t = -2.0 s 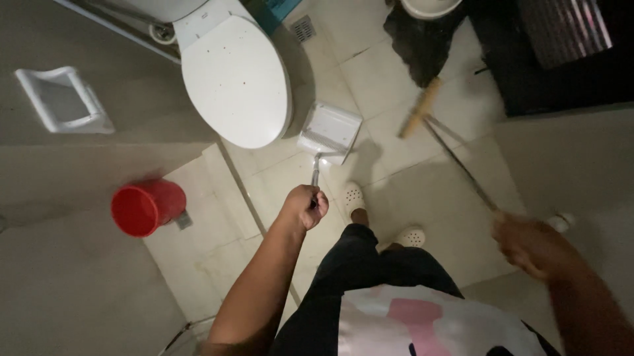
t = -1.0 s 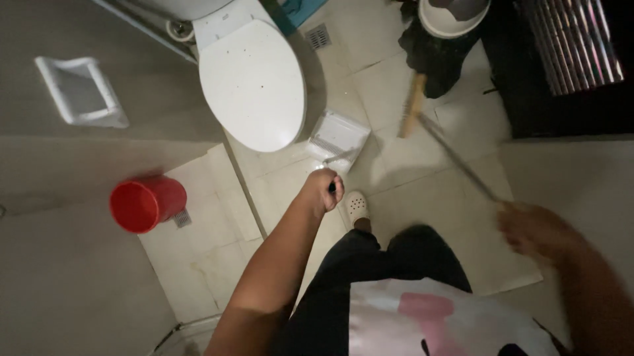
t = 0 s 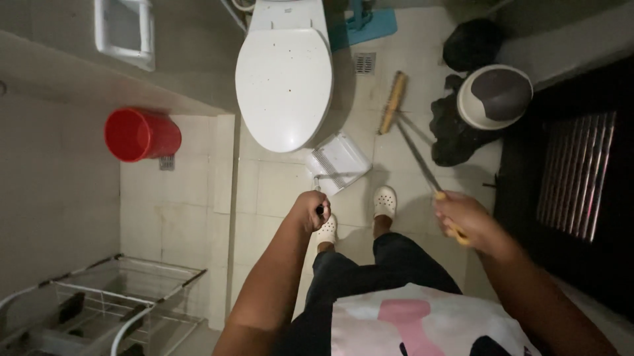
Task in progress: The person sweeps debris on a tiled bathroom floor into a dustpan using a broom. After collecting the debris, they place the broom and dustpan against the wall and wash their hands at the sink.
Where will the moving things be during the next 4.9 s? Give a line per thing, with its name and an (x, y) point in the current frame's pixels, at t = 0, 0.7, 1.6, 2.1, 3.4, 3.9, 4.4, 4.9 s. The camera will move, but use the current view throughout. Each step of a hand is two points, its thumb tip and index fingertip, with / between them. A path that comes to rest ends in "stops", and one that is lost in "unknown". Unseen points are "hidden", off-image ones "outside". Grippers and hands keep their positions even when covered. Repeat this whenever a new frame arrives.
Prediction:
white long-handled dustpan: (338, 164) (334, 156) (328, 154) (321, 157) (191, 271) (226, 253) (247, 235) (243, 252)
yellow broom with black bristles: (394, 107) (387, 107) (364, 61) (357, 74) (280, 242) (292, 181) (257, 186) (186, 226)
left hand: (327, 200)/(324, 202) (325, 201)/(325, 203) (320, 198)/(320, 203) (317, 200)/(316, 205) (220, 348)/(222, 349) (241, 339)/(243, 338) (272, 305)/(271, 309) (269, 309)/(266, 315)
right hand: (438, 205)/(436, 205) (418, 167)/(422, 167) (405, 137)/(411, 138) (427, 158)/(428, 158) (353, 237)/(358, 240) (354, 193)/(356, 195) (314, 221)/(317, 223) (247, 231)/(251, 232)

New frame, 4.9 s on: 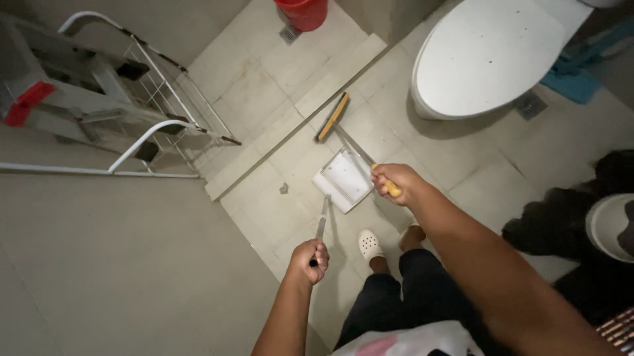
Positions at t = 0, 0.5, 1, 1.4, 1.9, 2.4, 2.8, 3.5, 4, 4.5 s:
white long-handled dustpan: (344, 181) (345, 180) (353, 188) (357, 187) (374, 177) (432, 164) (451, 173) (506, 186) stops
yellow broom with black bristles: (333, 119) (374, 117) (425, 157) (428, 158) (455, 167) (510, 161) (501, 190) (527, 166) (554, 146) (577, 136)
left hand: (321, 243)/(318, 245) (323, 242)/(321, 244) (330, 231)/(327, 234) (332, 229)/(328, 231) (344, 226)/(342, 229) (386, 228)/(383, 232) (411, 226)/(408, 232) (446, 238)/(443, 245) (456, 236)/(455, 241) (460, 234)/(461, 239)
right hand: (374, 172)/(376, 176) (426, 174)/(423, 178) (474, 226)/(474, 233) (497, 248)/(496, 249) (507, 236)/(506, 241) (612, 266)/(603, 262) (589, 272)/(580, 266) (587, 255)/(578, 247) (591, 238)/(590, 232) (589, 241)/(590, 240)

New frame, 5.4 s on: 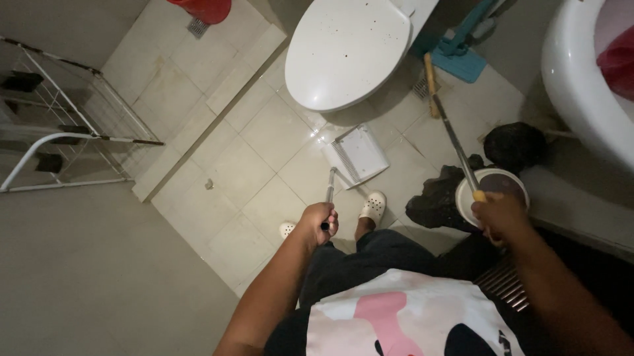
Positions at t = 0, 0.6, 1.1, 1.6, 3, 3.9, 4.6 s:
yellow broom with black bristles: (433, 89) (456, 98) (438, 93) (430, 77) (371, 109) (390, 124) (414, 100)
right hand: (474, 206)/(475, 201) (469, 187)/(473, 189) (474, 198)/(473, 193) (450, 164)/(456, 165) (454, 163)/(445, 169) (497, 183)/(497, 190) (480, 174)/(478, 181)

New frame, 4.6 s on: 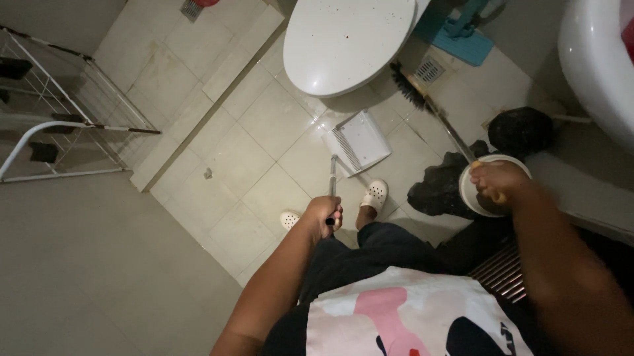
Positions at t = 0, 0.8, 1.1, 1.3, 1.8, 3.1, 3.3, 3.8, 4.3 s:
white long-handled dustpan: (357, 144) (352, 143) (353, 139) (353, 140) (344, 140) (127, 234) (114, 249) (112, 267) (116, 271)
yellow broom with black bristles: (417, 91) (475, 86) (462, 84) (453, 77) (417, 59) (149, 152) (158, 151) (187, 127) (162, 149)
left hand: (340, 199)/(338, 205) (341, 198)/(339, 203) (341, 198)/(339, 202) (343, 198)/(342, 202) (338, 193)/(338, 198) (158, 280)/(155, 289) (144, 293)/(142, 299) (135, 306)/(135, 311) (134, 299)/(132, 302)
right hand: (479, 169)/(478, 176) (510, 175)/(506, 174) (481, 159)/(480, 159) (467, 158)/(467, 160) (458, 166)/(458, 167) (252, 189)/(257, 190) (243, 180)/(246, 182) (241, 134)/(245, 138) (222, 159)/(226, 159)

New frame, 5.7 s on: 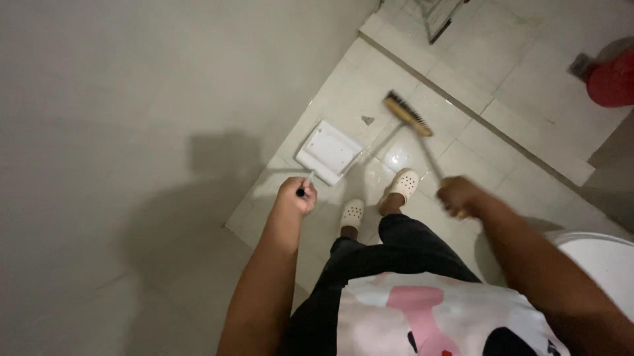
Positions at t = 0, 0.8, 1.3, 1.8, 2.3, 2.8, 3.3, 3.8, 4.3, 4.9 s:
white long-handled dustpan: (328, 153) (309, 167) (310, 166) (305, 167) (293, 181) (299, 181) (306, 174) (314, 159) (282, 160) (266, 185)
yellow broom with black bristles: (409, 116) (375, 82) (324, 161) (358, 113) (325, 157) (357, 127) (331, 165) (374, 129) (414, 126) (400, 147)
left hand: (305, 180)/(306, 181) (310, 192)/(310, 190) (316, 193)/(314, 190) (264, 219)/(265, 223) (276, 213)/(273, 215) (298, 213)/(294, 213) (305, 208)/(302, 208) (306, 187)/(301, 191) (246, 218)/(241, 225) (238, 223)/(232, 229)
right hand: (437, 199)/(437, 200) (444, 170)/(445, 157) (409, 227)/(400, 214) (471, 189)/(469, 178) (398, 227)/(395, 227) (474, 202)/(469, 188) (408, 233)/(407, 231) (462, 268)/(461, 251) (476, 240)/(472, 240) (484, 225)/(476, 223)

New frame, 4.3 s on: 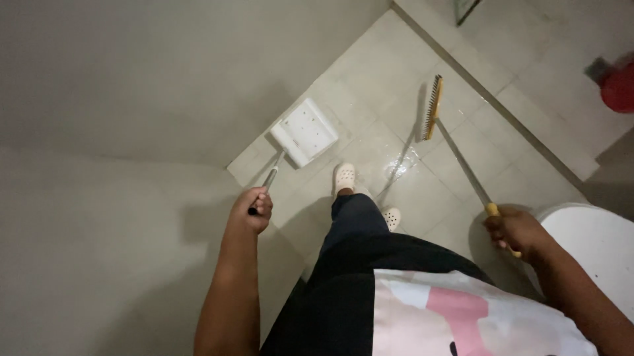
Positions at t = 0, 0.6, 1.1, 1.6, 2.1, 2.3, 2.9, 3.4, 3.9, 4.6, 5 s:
white long-handled dustpan: (303, 133) (283, 160) (293, 156) (279, 156) (298, 160) (323, 165) (432, 195) (532, 271) (544, 330) outside outside
yellow broom with black bristles: (434, 110) (416, 132) (375, 144) (328, 138) (401, 139) (368, 150) (502, 237) (551, 332) outside outside outside
left hand: (263, 189)/(258, 194) (252, 195)/(246, 201) (268, 191)/(264, 196) (248, 201)/(245, 204) (268, 205)/(263, 210) (279, 200)/(275, 203) (361, 201)/(357, 206) (468, 238)/(465, 241) (503, 275)/(504, 275) (593, 343)/(604, 341) outside
right hand: (489, 221)/(484, 223) (496, 209)/(488, 208) (407, 228)/(412, 227) (431, 223)/(436, 207) (427, 227)/(422, 223) (418, 226)/(414, 223) (487, 301)/(485, 304) outside outside outside outside

